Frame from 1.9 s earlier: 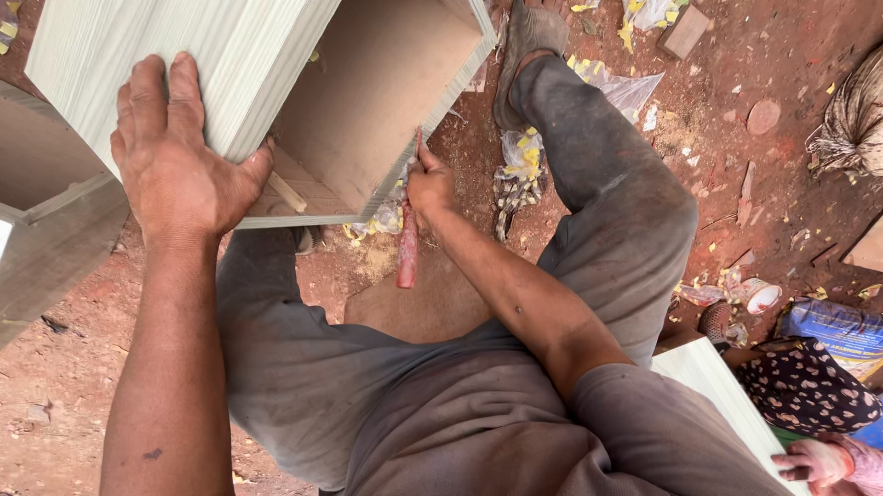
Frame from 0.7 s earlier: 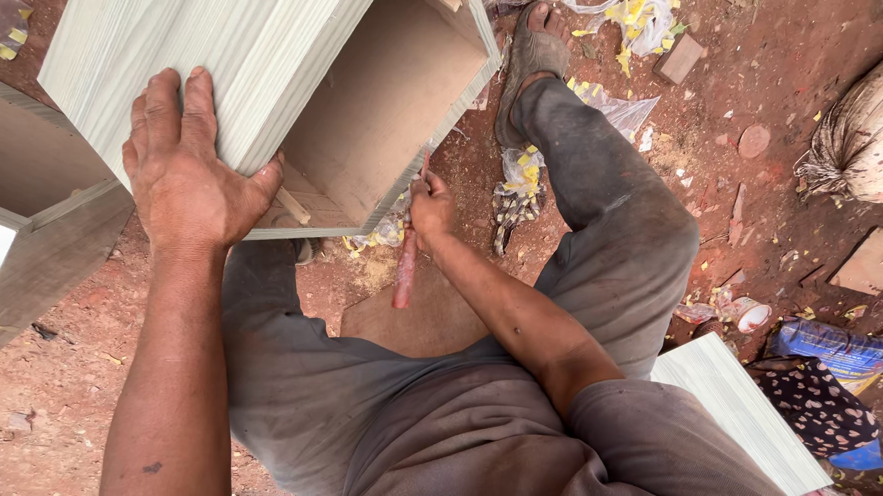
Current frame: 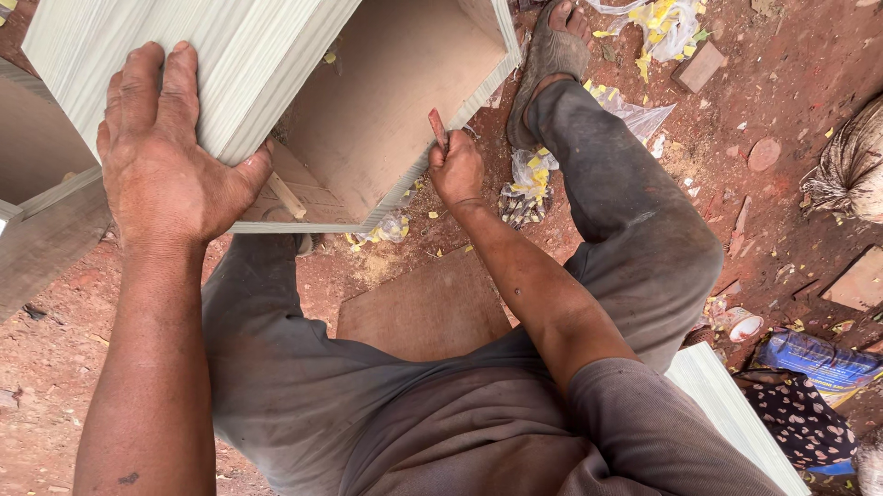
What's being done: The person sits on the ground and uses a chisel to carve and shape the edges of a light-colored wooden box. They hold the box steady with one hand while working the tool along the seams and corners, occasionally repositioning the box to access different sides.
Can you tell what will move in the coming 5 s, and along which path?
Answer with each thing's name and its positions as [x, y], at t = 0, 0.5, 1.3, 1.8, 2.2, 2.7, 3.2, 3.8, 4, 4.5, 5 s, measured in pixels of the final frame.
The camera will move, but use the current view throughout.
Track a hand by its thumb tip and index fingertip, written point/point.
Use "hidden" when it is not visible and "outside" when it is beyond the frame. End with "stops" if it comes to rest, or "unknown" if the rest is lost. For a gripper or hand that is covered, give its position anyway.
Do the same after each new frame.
light wood-grain box: [283, 80] [275, 82] [268, 87] [267, 82] [264, 88] [260, 92] [259, 90] [258, 86] [264, 89] [266, 88] [272, 79]
red-handled chisel: [454, 163] [475, 180] [500, 166] [453, 176] [474, 160] [474, 165] [509, 138] [491, 134] [504, 147] [511, 161] [570, 136]
strip of clear plastic film: hidden [463, 144] [454, 139] [448, 136] [451, 136] [454, 135] [468, 126] [462, 120] [475, 124] [492, 119] [530, 88]
left hand: [265, 155]/[179, 57] [264, 157]/[176, 60] [265, 164]/[177, 64] [260, 166]/[173, 66] [267, 168]/[173, 69] [265, 168]/[175, 71] [263, 167]/[174, 70] [264, 168]/[175, 73] [265, 171]/[179, 74] [274, 173]/[187, 79] [275, 169]/[190, 77]
right hand: [442, 146]/[447, 147] [462, 153]/[467, 139] [485, 147]/[485, 147] [444, 139]/[447, 138] [464, 143]/[466, 140] [445, 137]/[451, 132] [480, 130]/[486, 121] [469, 119]/[466, 112] [485, 121]/[487, 119] [500, 125]/[504, 129] [562, 100]/[567, 100]

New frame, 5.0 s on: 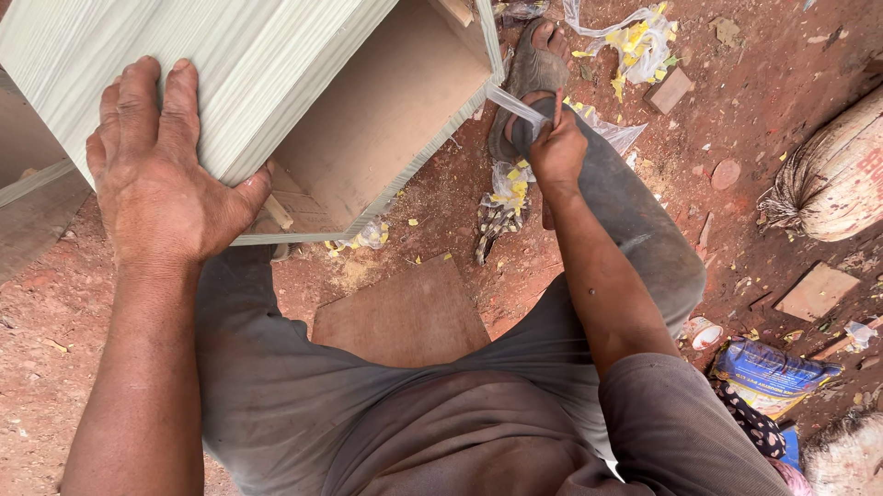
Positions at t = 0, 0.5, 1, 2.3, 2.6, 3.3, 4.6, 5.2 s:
light wood-grain box: [265, 85] [258, 74] [244, 31] [225, 37] [207, 54] [192, 39] [172, 42] [173, 45]
red-handled chisel: [553, 158] [632, 146] [622, 184] [481, 291] [508, 231] [528, 114] [518, 117] [530, 113]
strip of clear plastic film: [516, 107] [630, 75] [612, 114] [602, 244] stops
left hand: [262, 177]/[178, 77] [270, 180]/[183, 68] [277, 177]/[186, 63] [290, 172]/[210, 61] [295, 180]/[219, 73] [303, 187]/[231, 82] [283, 195]/[210, 85] [287, 200]/[220, 95]
right hand: [547, 123]/[553, 124] [651, 98]/[654, 104] [642, 132]/[655, 128] [494, 263]/[479, 263] [490, 202]/[487, 204] [498, 79]/[500, 75] [485, 79]/[490, 79] [503, 84]/[502, 82]

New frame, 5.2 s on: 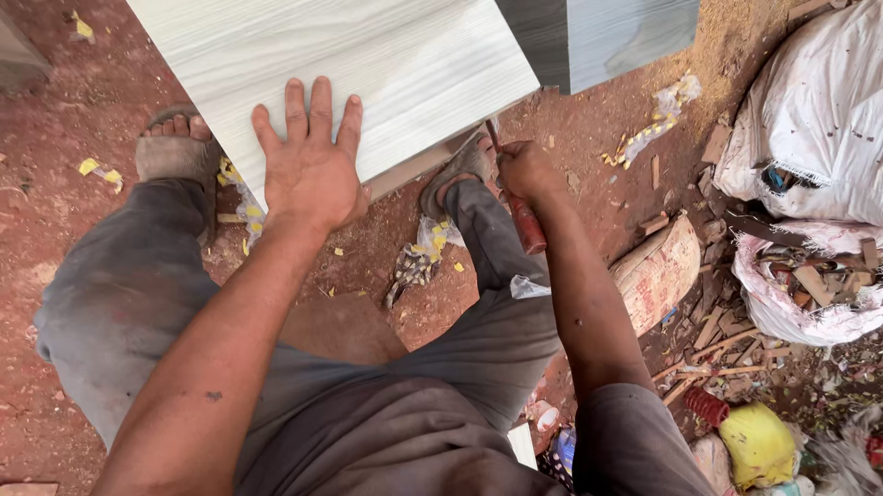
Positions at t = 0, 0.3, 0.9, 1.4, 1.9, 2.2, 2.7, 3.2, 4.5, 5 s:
light wood-grain box: [338, 66] [337, 66] [335, 39] [340, 60] [339, 59] [343, 57] [341, 51] [362, 80] [383, 130] [384, 130]
red-handled chisel: [513, 186] [502, 185] [515, 176] [500, 192] [488, 184] [494, 188] [498, 184] [449, 266] [366, 282] [346, 269]
left hand: [365, 197]/[351, 109] [366, 202]/[355, 113] [358, 183]/[348, 89] [361, 192]/[346, 96] [358, 191]/[345, 97] [361, 187]/[346, 93] [358, 192]/[345, 97] [366, 184]/[354, 87] [366, 188]/[343, 84] [342, 185]/[328, 78]
right hand: [502, 163]/[496, 163] [499, 168]/[493, 173] [505, 157]/[500, 161] [489, 153]/[489, 151] [482, 149]/[480, 146] [487, 149]/[483, 143] [487, 156]/[482, 148] [427, 245]/[422, 243] [348, 275]/[339, 261] [338, 272]/[319, 249]

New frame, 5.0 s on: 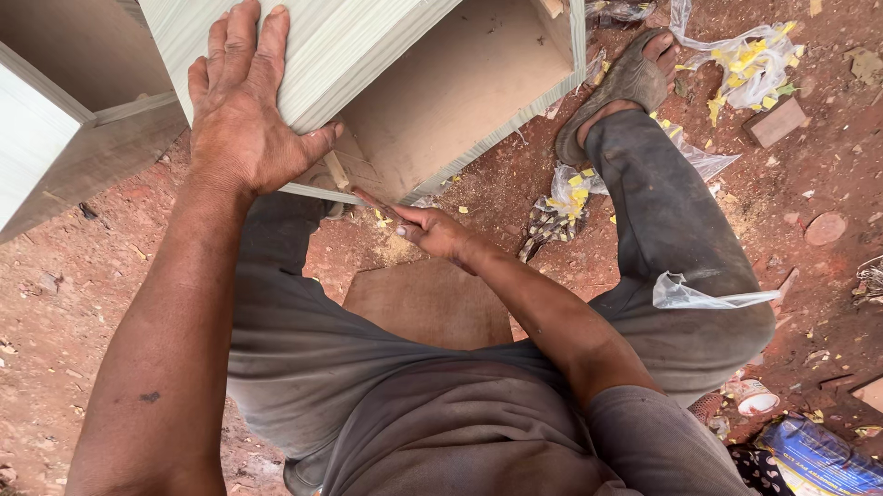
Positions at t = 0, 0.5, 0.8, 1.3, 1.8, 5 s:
light wood-grain box: [379, 62] [387, 47] [377, 42] [379, 16] [374, 14] hidden
red-handled chisel: [414, 229] [424, 226] [404, 221] [368, 214] [460, 229] [606, 168]
left hand: [336, 140]/[279, 7] [333, 135]/outside [337, 133]/outside [364, 128]/outside [375, 122]/[310, 1] unknown
right hand: [401, 232]/[387, 207] [406, 228]/[398, 201] [386, 228]/[374, 202] [348, 224]/[330, 190] [438, 219]/[430, 198] [559, 158]/[560, 144]

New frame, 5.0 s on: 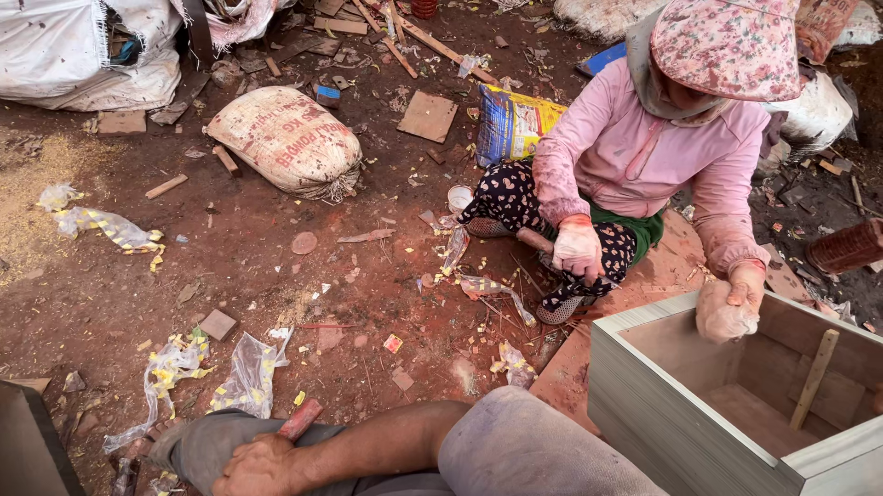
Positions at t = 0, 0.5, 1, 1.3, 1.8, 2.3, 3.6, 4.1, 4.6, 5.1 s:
light wood-grain box: hidden hidden [106, 495] outside outside outside outside outside outside outside
red-handled chisel: [269, 448] [264, 434] [278, 450] [303, 400] [302, 384] [278, 393] [253, 432] [120, 451] [120, 441] [286, 366]
right hand: outside/[239, 492] [224, 477]/[222, 475] [246, 495]/[251, 483] [294, 419]/[293, 407] [286, 396]/[289, 387] [238, 387]/[246, 402] [190, 424]/[201, 427] [74, 474]/[109, 464] [82, 459]/[112, 454] [272, 373]/[273, 370]

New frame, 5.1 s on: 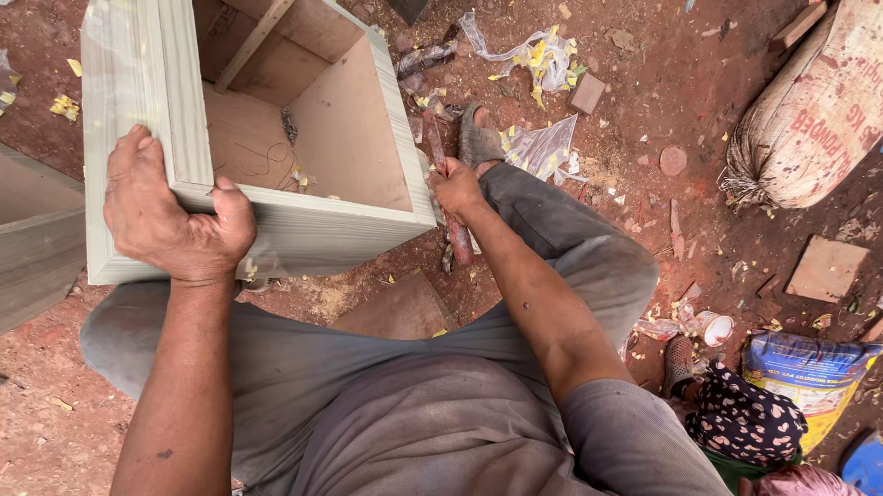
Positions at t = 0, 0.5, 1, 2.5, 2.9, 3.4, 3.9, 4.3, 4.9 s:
light wood-grain box: [255, 145] [267, 140] [267, 144] [251, 147] [239, 147] [245, 139] [230, 124] [247, 155] [271, 187]
red-handled chisel: [447, 190] [503, 211] [471, 270] [465, 291] [451, 276] [445, 247] [431, 193] [494, 301] [486, 310]
left hand: [213, 178]/[150, 141] [208, 167]/[144, 130] [202, 167]/[144, 130] [204, 167]/[152, 137] [199, 172]/[147, 135] [205, 182]/[149, 147] [209, 183]/[147, 146] [196, 156]/[129, 123] [266, 143]/[117, 76]
right hand: [432, 178]/[434, 176] [483, 192]/[488, 164] [458, 262]/[437, 223] [435, 267]/[415, 236] [421, 239]/[404, 207] [420, 227]/[405, 204] [409, 176]/[397, 152] [465, 277]/[457, 243] [473, 293]/[466, 264]

